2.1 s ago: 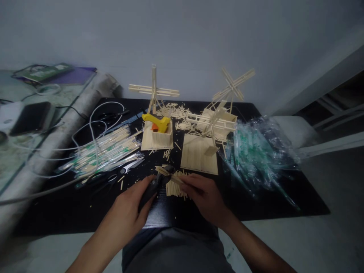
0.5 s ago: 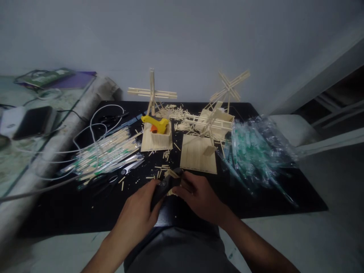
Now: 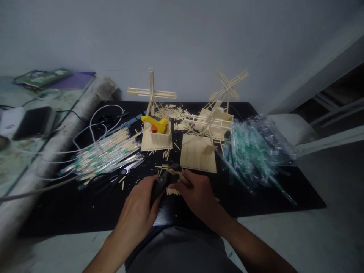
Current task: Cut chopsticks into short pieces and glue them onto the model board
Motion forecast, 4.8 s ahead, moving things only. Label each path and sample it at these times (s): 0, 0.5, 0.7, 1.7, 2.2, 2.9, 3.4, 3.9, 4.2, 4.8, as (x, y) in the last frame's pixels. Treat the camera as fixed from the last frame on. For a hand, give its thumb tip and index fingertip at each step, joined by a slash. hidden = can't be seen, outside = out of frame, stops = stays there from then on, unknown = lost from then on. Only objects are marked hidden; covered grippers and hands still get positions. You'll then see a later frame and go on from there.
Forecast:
black cutting pliers: (162, 184) (161, 180) (161, 178) (162, 157) (170, 155) (169, 161) (168, 160) (168, 160) (168, 161) (169, 164)
pair of long wooden chopsticks: (194, 185) (196, 181) (195, 180) (199, 158) stops
short wooden measuring stick: (173, 172) (183, 174) (184, 173) (185, 154) hidden hidden (183, 160) (183, 160) hidden hidden
left hand: (160, 189)/(163, 180) (161, 185)/(163, 177) (164, 182)/(164, 176) (166, 158)/(158, 163) (166, 158)/(163, 156) (166, 162)/(157, 165) (166, 162)/(154, 168) (166, 162)/(154, 170) (167, 163)/(156, 168) (166, 166)/(159, 167)
right hand: (166, 179)/(185, 190) (164, 173)/(186, 189) (163, 172)/(185, 188) (189, 155)/(181, 154) (183, 152)/(184, 161) (182, 159)/(183, 165) (180, 163)/(182, 163) (181, 161)/(182, 165) (181, 163)/(184, 168) (182, 167)/(183, 171)

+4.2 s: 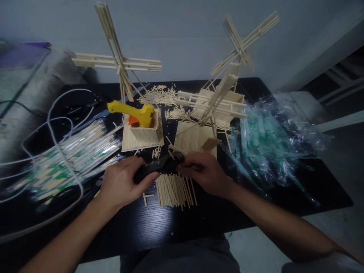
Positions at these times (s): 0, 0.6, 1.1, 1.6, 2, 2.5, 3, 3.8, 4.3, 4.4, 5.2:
short wooden measuring stick: hidden hidden hidden hidden hidden hidden (175, 172) (176, 172) (175, 168) (175, 167) (178, 162)
left hand: (155, 169)/(142, 174) (154, 174)/(147, 172) (154, 170)/(142, 180) (155, 169)/(143, 177) (155, 170)/(147, 172) (154, 170)/(143, 178) (150, 163)/(140, 176) (154, 164)/(145, 171) (152, 164)/(147, 168) (152, 164)/(146, 167) (152, 166)/(149, 168)
right hand: (173, 170)/(179, 174) (175, 180)/(177, 181) (174, 177)/(177, 182) (173, 174)/(175, 180) (174, 176)/(175, 184) (174, 174)/(175, 182) (172, 175)/(168, 182) (174, 171)/(170, 164) (174, 176)/(167, 160) (174, 175)/(168, 160) (173, 180)/(174, 162)

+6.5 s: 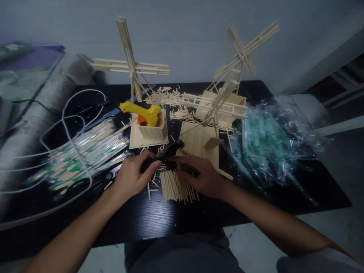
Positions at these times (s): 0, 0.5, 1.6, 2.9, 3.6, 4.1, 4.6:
black cutting pliers: (162, 155) (139, 164) (103, 159) hidden (91, 166) stops
yellow hot glue gun: (143, 112) (143, 112) (143, 112) (122, 109) (132, 139) stops
pair of long wooden chopsticks: (206, 165) (206, 165) (206, 165) (187, 165) (202, 171) (244, 147) (237, 153)
wooden windmill model on flat board with partial wall: (198, 145) (198, 145) (198, 145) (194, 141) (196, 153) stops
short wooden measuring stick: (173, 167) (176, 182) hidden hidden hidden hidden hidden
left hand: (159, 160)/(155, 162) (140, 169)/(136, 167) (124, 164)/(124, 155) (132, 130)/(106, 116) (148, 146)/(147, 157) (149, 148)/(145, 159) (148, 147)/(141, 158)
right hand: (176, 173)/(168, 162) (175, 184)/(172, 183) (206, 180)/(200, 180) (212, 166)/(201, 155) (221, 172)/(213, 165) (255, 171)/(251, 162) (248, 172)/(245, 166)

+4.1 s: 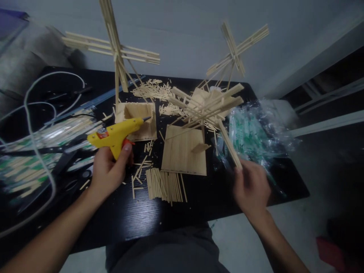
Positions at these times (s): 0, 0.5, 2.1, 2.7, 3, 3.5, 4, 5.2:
yellow hot glue gun: (116, 135) (114, 133) (117, 134) (116, 133) (116, 134) (125, 140) (133, 144) (161, 143)
pair of long wooden chopsticks: (230, 145) (223, 151) hidden (223, 157) stops
wooden windmill model on flat board with partial wall: (184, 150) (184, 150) (183, 150) (177, 148) stops
short cut chopstick piece: (184, 188) (184, 188) (184, 188) (184, 188) (184, 188) (184, 188) (182, 190) (193, 142)
left hand: (134, 143)/(129, 155) (133, 142)/(124, 155) (130, 141)/(125, 156) (130, 142)/(124, 154) (129, 141)/(124, 154) (134, 149)/(130, 156) (138, 153)/(137, 155) (163, 150)/(147, 160)
right hand: (238, 168)/(236, 159) (232, 169)/(229, 163) (198, 147)/(196, 139) (197, 161)/(191, 154) (195, 168)/(190, 162) (183, 202)/(180, 173) (181, 198)/(180, 182) (187, 135)/(185, 140)

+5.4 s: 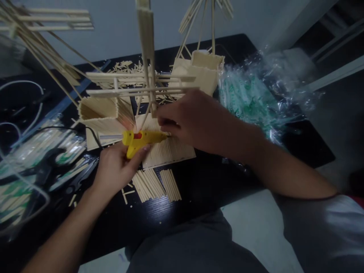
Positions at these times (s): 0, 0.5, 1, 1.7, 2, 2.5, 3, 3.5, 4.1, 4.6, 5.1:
yellow hot glue gun: (142, 140) (139, 140) (135, 144) (134, 143) (133, 142) (135, 152) (139, 152) (143, 152) (145, 152) (150, 151) (149, 152)
left hand: (146, 146)/(132, 161) (145, 147)/(131, 163) (143, 148)/(133, 160) (142, 148)/(131, 161) (140, 149)/(131, 161) (145, 155)/(138, 155) unknown
right hand: (168, 120)/(165, 127) (170, 117)/(170, 129) (167, 125)/(166, 134) (168, 118)/(168, 127) (171, 117)/(165, 126) (174, 116)/(173, 131) (174, 114)/(167, 125) (172, 117)/(166, 124) (173, 118)/(171, 129) (175, 119)/(168, 128) unknown

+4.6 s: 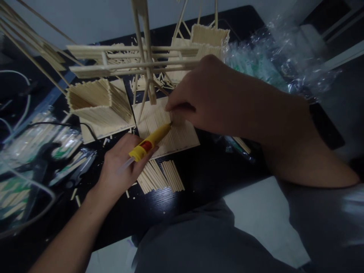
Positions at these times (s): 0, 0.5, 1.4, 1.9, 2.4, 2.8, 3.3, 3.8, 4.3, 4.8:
yellow hot glue gun: (150, 143) (149, 143) (152, 143) (149, 143) (129, 139) (133, 134) (135, 134) stops
left hand: (152, 148)/(143, 155) (151, 150)/(148, 151) (155, 148)/(147, 152) (152, 148)/(147, 148) (138, 142)/(129, 150) (139, 140)/(135, 144) stops

